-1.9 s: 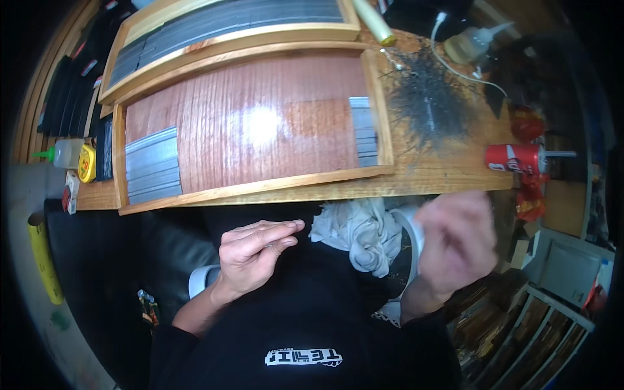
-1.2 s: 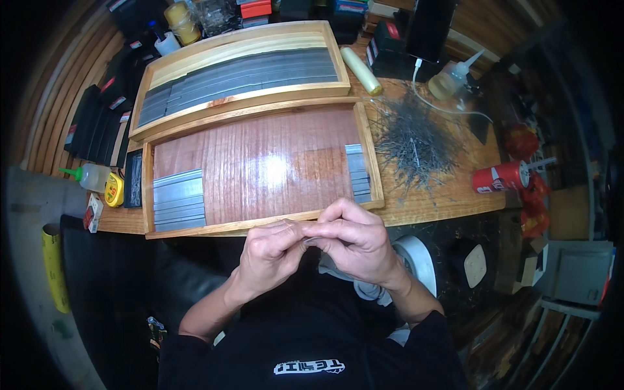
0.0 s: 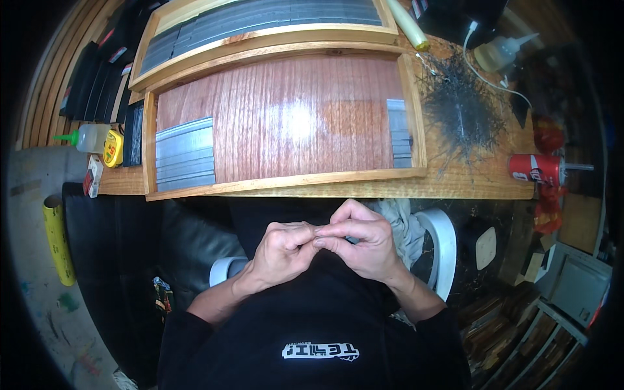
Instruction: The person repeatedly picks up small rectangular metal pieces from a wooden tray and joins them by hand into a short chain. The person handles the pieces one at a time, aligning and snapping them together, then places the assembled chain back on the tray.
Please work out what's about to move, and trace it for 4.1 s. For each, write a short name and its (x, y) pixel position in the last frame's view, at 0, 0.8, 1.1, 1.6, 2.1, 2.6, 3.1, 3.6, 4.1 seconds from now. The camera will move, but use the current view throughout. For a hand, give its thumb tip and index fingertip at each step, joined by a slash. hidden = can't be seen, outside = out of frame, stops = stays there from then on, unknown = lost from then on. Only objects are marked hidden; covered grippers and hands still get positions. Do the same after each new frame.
stack of grey metal nail strips: (317, 236) (325, 236) (319, 233) (321, 233) (321, 233) (322, 231) (324, 228) (344, 218) (361, 221)
narrow grey metal strip: hidden hidden hidden hidden hidden hidden hidden (394, 192) (479, 152)
left hand: (322, 240)/(321, 240) (328, 241)/(333, 231) (325, 241)/(328, 230) (327, 239)/(331, 227) (328, 240)/(332, 228) (329, 236)/(333, 224) (329, 231)/(334, 221) (347, 222)/(356, 213) (362, 223)/(370, 216)
right hand: (318, 241)/(318, 232) (320, 245)/(320, 227) (322, 240)/(319, 225) (325, 237)/(329, 228) (326, 235)/(332, 230) (328, 233)/(334, 227) (342, 227)/(346, 221) (402, 196)/(406, 191) (493, 123)/(494, 121)

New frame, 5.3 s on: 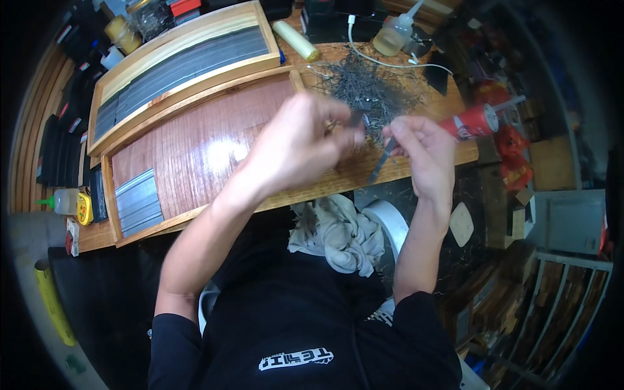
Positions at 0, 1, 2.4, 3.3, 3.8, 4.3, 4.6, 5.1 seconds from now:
stack of grey metal nail strips: (355, 121) (279, 253) (262, 242) stops
narrow grey metal strip: (382, 161) (286, 249) (266, 239) (264, 236) (262, 235) (262, 231) stops
left hand: (354, 142)/(351, 136) (287, 249)/(292, 247) (260, 236)/(267, 223) (259, 234)/(262, 222) (257, 233)/(259, 222) (262, 237)/(264, 226) (262, 237)/(263, 228) (263, 236)/(265, 232)
right hand: (394, 124)/(392, 122) (281, 224)/(283, 222) (288, 274)/(287, 264) (284, 275)/(282, 260) (283, 269)/(280, 259) (281, 262)/(282, 255) (283, 259)/(286, 254) (282, 256)/(288, 251)

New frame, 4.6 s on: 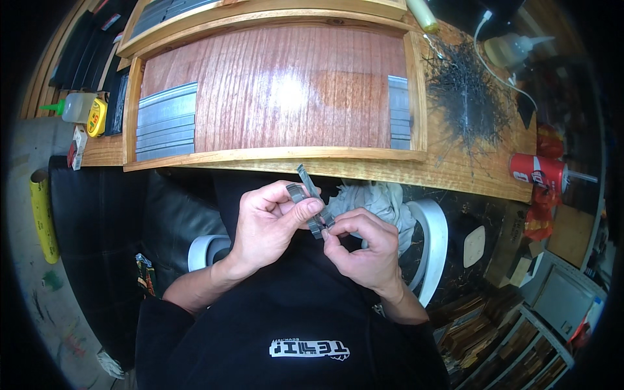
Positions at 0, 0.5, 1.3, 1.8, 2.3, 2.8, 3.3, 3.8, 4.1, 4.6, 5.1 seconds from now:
stack of grey metal nail strips: (307, 209) (308, 209) (306, 208) (303, 212) (310, 213) (322, 214) (323, 210) (331, 214) (318, 204) (317, 204) (303, 213)
left hand: (315, 204)/(318, 193) (316, 203)/(317, 198) (313, 203)/(314, 197) (306, 195)/(311, 193) (316, 208)/(319, 193) (329, 217)/(338, 207) (327, 210)/(333, 202) (329, 222)/(339, 207) (316, 201)/(338, 186) (320, 221)/(329, 211) (311, 210)/(319, 207)
right hand: (326, 234)/(333, 231) (327, 231)/(336, 228) (328, 226)/(336, 227) (335, 240)/(337, 233) (330, 255)/(330, 245) (319, 264)/(318, 252) (313, 256)/(313, 245) (334, 223)/(344, 183) (312, 222)/(320, 189) (315, 206)/(318, 192) (310, 198)/(301, 189)

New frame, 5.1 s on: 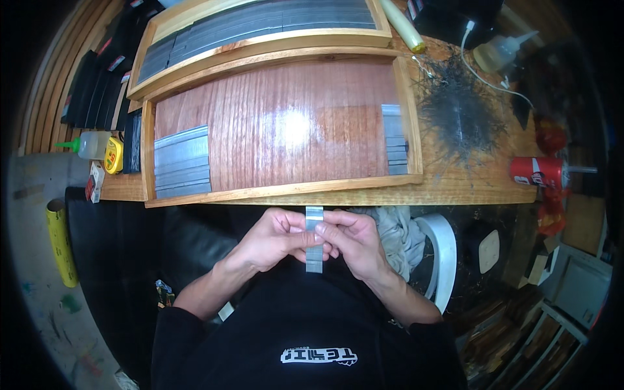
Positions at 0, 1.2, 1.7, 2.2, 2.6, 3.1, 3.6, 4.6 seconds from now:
left hand: (321, 235)/(328, 232) (314, 248)/(320, 241) (314, 248)/(324, 241) (323, 250)/(331, 243) (315, 250)/(324, 246) (321, 248)/(327, 240) (324, 245)/(326, 242) (320, 234)/(331, 224)
right hand: (320, 225)/(311, 217) (309, 252)/(306, 241) (311, 251)/(309, 239) (330, 253)/(333, 226) (317, 254)/(315, 241) (321, 251)/(323, 237) (356, 228)/(360, 221) (330, 281)/(326, 268)

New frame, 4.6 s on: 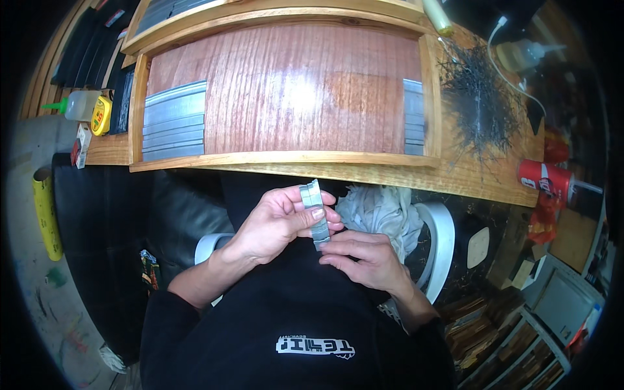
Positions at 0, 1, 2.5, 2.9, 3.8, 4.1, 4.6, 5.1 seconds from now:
stack of grey metal nail strips: (316, 214) (324, 210) (332, 213) (334, 216) (309, 224) stops
left hand: (321, 210)/(333, 200) (319, 198)/(336, 191) (336, 204)/(355, 190) (347, 223)/(350, 219) (314, 225)/(319, 220) stops
right hand: (326, 262)/(323, 248) (314, 253)/(314, 241) (330, 220)/(337, 207) (330, 207)/(336, 195) (313, 227)/(312, 216) (309, 231)/(313, 219) (311, 229)/(313, 214) (312, 232)/(311, 221)

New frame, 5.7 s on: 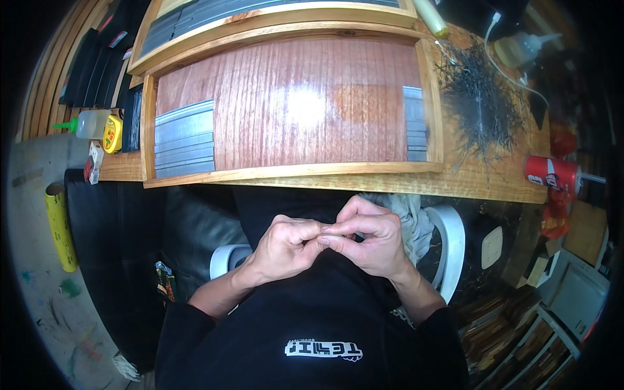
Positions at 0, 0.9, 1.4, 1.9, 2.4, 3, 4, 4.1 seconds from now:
stack of grey metal nail strips: (322, 234) (323, 233) (324, 233) (325, 232) (344, 222) (348, 204) (322, 231) (322, 231)
left hand: (331, 240)/(337, 233) (332, 240)/(336, 227) (333, 240)/(338, 227) (335, 238)/(341, 226) (342, 224)/(355, 213) (349, 201)/(363, 188) (329, 236)/(334, 224) (329, 237)/(335, 225)
right hand: (323, 240)/(324, 230) (325, 239)/(330, 230) (330, 237)/(332, 229) (331, 234)/(334, 227) (493, 170)/(500, 169) (347, 210)/(347, 193) (323, 235)/(323, 227) (323, 237)/(324, 228)

